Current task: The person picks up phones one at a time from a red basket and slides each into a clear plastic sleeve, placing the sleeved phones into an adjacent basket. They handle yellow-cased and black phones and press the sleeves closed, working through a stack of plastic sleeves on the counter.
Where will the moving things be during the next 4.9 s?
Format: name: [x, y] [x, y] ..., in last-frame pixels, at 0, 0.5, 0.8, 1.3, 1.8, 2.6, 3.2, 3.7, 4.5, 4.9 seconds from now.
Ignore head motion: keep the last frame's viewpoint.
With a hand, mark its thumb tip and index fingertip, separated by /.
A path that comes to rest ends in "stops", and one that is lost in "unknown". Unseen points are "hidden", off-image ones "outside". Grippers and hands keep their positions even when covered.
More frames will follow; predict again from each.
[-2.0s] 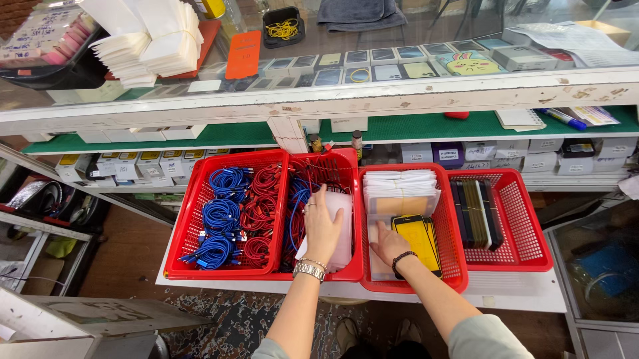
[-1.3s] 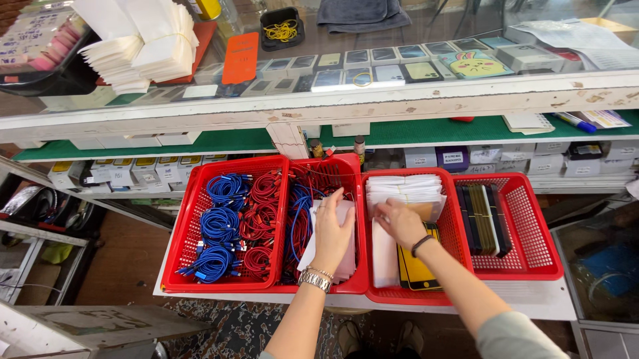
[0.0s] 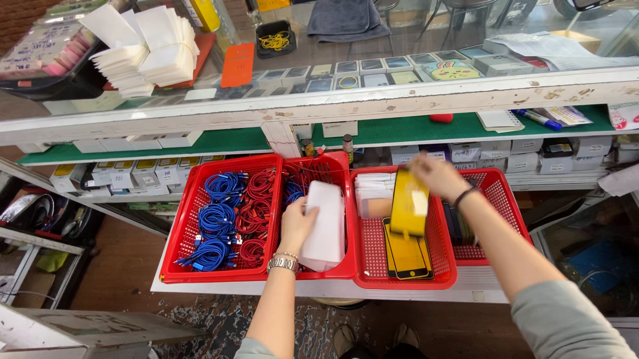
stack of yellow screen protectors: [406, 254] [402, 249] [400, 244] [401, 240] [398, 248] [396, 203] [395, 199] [393, 177] [384, 177] [357, 168]
left hand: [319, 210]/[314, 203] [399, 237]/[383, 220] [392, 239]/[380, 243] [393, 238]/[391, 244] [395, 244]/[382, 234] [415, 211]/[371, 195] [384, 185]/[367, 195] [382, 163]/[371, 156] [402, 186]/[385, 155] [373, 180]/[364, 163]
right hand: [413, 167]/[411, 163] [398, 217]/[407, 203] [391, 233]/[415, 223] [391, 234]/[413, 226] [402, 233]/[398, 236] [401, 214]/[404, 199] [397, 223]/[408, 188] [386, 209]/[398, 176] [398, 181]/[377, 184] [382, 165]/[374, 170]

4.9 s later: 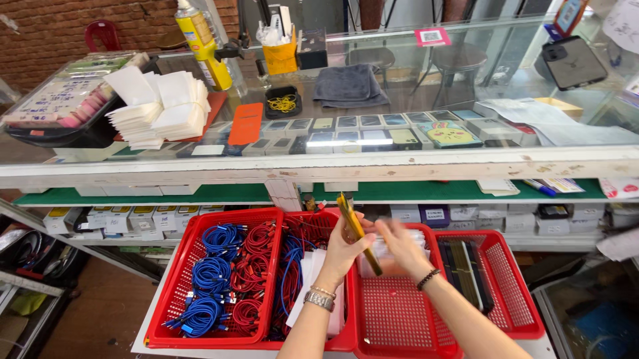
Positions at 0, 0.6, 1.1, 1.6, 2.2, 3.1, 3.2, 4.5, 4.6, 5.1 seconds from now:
stack of yellow screen protectors: [358, 233] [352, 249] [324, 242] [333, 253] [378, 264] [487, 270] [481, 273] [485, 274] stops
yellow rubber band: hidden hidden [352, 150] [361, 229] [405, 266] hidden hidden hidden hidden hidden
left hand: [373, 238]/[364, 218] [345, 240]/[369, 235] [311, 236]/[342, 224] [314, 244]/[352, 232] [374, 254]/[384, 254] [447, 266]/[443, 265] [444, 266]/[441, 264] [389, 275]/[377, 251] [392, 267]/[380, 244] [397, 258]/[415, 271]
right hand: [381, 220]/[373, 224] [347, 199]/[342, 185] [348, 158]/[352, 158] [388, 207]/[385, 217] [428, 253]/[412, 272] [473, 264]/[467, 250] [465, 261]/[466, 248] [395, 267]/[392, 253] [400, 270]/[397, 255] [406, 257]/[410, 248]

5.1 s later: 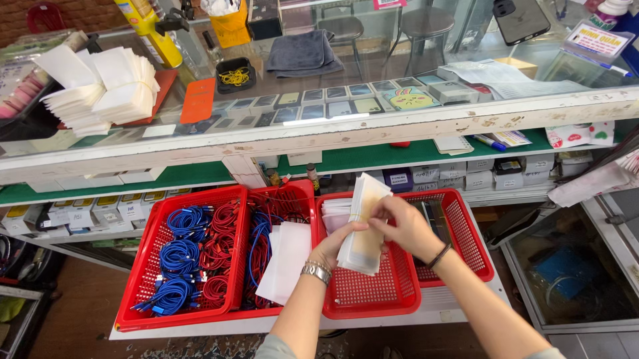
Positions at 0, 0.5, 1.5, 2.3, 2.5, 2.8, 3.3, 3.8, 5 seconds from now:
yellow rubber band: [363, 216] [381, 194] [349, 115] stops
bundle of sleeved screen protectors: [364, 225] [363, 247] [359, 226] [360, 237] [361, 239] [365, 257] [365, 257] [365, 257] [364, 247]
yellow screen protector: hidden hidden hidden hidden hidden [370, 226] [357, 215] [367, 211] [389, 242]
translucent plastic sleeve: hidden hidden hidden hidden hidden [371, 230] [359, 229] [357, 247] [288, 260]
left hand: [365, 224]/[383, 235] [363, 253]/[374, 255] [377, 233]/[343, 210] [356, 239]/[347, 224] [354, 246]/[339, 234] [357, 234]/[336, 221] [365, 220]/[369, 220] [365, 231]/[365, 232] [362, 239]/[341, 230]
right hand: [371, 221]/[375, 213] [385, 187]/[379, 191] [368, 226]/[362, 221] [358, 240]/[370, 226] [361, 241]/[378, 230] [379, 232]/[382, 231] [383, 224]/[380, 214] [389, 199]/[384, 189] [397, 248]/[394, 225]

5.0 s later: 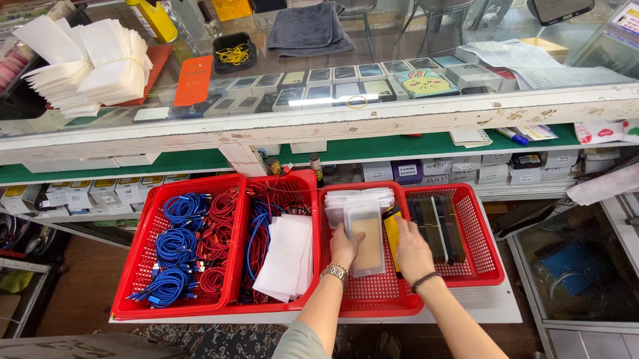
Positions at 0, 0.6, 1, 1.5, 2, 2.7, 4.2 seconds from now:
bundle of sleeved screen protectors: [366, 240] [356, 240] [349, 261] stops
yellow screen protector: [393, 240] [386, 266] [386, 266] [386, 266] [386, 266] [386, 266] hidden
yellow screen protector: hidden hidden [365, 239] [358, 218] [367, 230] [405, 181] [390, 254]
translucent plastic sleeve: hidden hidden [365, 239] [357, 218] [364, 237] [317, 247] [294, 241]
left hand: [365, 229]/[343, 219] [344, 229]/[339, 221] [353, 233]/[339, 222] [354, 202]/[360, 201] [366, 222]/[368, 226] [321, 234]/[319, 236] [368, 230]/[365, 232]
right hand: [401, 241]/[399, 217] [362, 249]/[373, 227] [364, 235]/[379, 227] [362, 239]/[358, 231] [381, 160]/[378, 160] [427, 152]/[427, 154] [381, 213]/[378, 212]

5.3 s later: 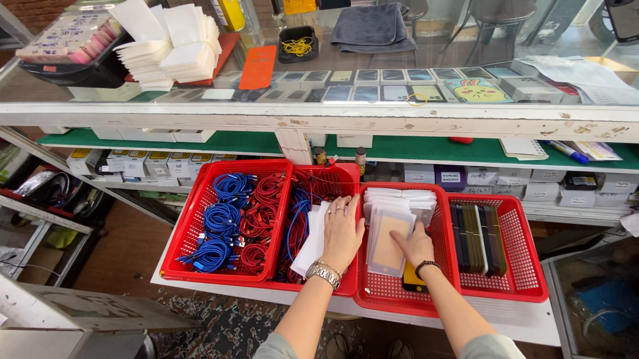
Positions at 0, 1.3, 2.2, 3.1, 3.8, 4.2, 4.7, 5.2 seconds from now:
yellow screen protector: [390, 242] [433, 256] [420, 274] [420, 274] [420, 274] hidden hidden hidden
translucent plastic sleeve: [390, 242] [330, 234] [326, 236] [326, 236] hidden hidden hidden hidden
yellow screen protector: hidden [385, 238] [400, 223] [394, 226] [420, 249] [415, 265] [412, 262] [417, 261]
translucent plastic sleeve: hidden [385, 238] [401, 223] [397, 228] [331, 240] [325, 240] [325, 234] [325, 234]
yellow screen protector: hidden hidden hidden hidden [383, 240] [383, 240] [386, 239] [390, 225]
translucent plastic sleeve: hidden hidden hidden hidden [383, 240] [383, 240] [386, 239] [390, 225]
left hand: [362, 220]/[354, 195] [330, 214]/[317, 200] [389, 201]/[363, 174] [405, 212]/[406, 211] [327, 223]/[305, 194] [352, 212]/[343, 194] [383, 218]/[381, 210] [393, 205]/[400, 206]
right hand: [388, 229]/[413, 224] [426, 208]/[425, 203] [408, 210]/[416, 210] [424, 198]/[420, 195] [420, 217]/[424, 204] [399, 233]/[411, 236] [393, 239]/[400, 243] [421, 221]/[416, 219]

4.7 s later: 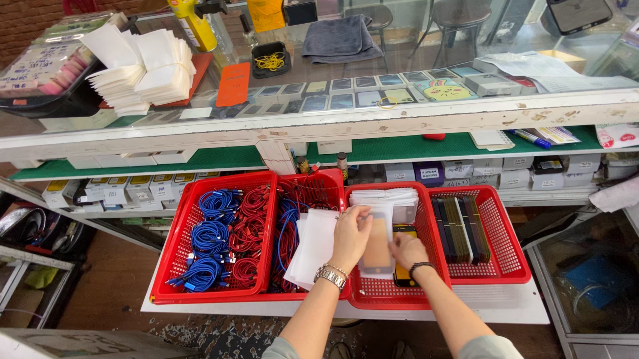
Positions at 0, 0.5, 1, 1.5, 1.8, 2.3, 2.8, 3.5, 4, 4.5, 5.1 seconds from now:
yellow screen protector: [376, 239] [378, 225] [378, 232] [366, 233] [368, 232] [395, 175] [406, 261] [406, 261] [406, 261] [406, 261] hidden
translucent plastic sleeve: [376, 239] [378, 225] [378, 231] [366, 233] [368, 232] [358, 227] [322, 245] [312, 241] [312, 241] hidden hidden
yellow screen protector: hidden hidden hidden hidden hidden hidden [376, 243] [377, 214] [384, 214] [414, 248] [410, 266]
translucent plastic sleeve: hidden hidden hidden hidden hidden hidden [376, 243] [377, 214] [380, 227] [315, 238] [314, 238]
sleeved screen protector: hidden hidden hidden hidden hidden hidden hidden hidden hidden [376, 239] [392, 230]
left hand: [371, 219]/[368, 211] [379, 205]/[386, 205] [387, 220]/[386, 224] [372, 220]/[375, 223] [377, 220]/[370, 224] [363, 216]/[361, 221] [324, 226]/[300, 201] [372, 193]/[377, 194] [387, 210]/[389, 212] [318, 225]/[292, 198] [362, 203]/[341, 183]
right hand: [384, 239]/[391, 242] [407, 218]/[403, 216] [400, 198]/[398, 194] [383, 208]/[379, 209] [391, 203]/[388, 201] [425, 146]/[421, 148] [380, 224]/[404, 222] [386, 219]/[386, 208] [396, 174]/[392, 172] [406, 213]/[413, 197] [399, 212]/[400, 208]

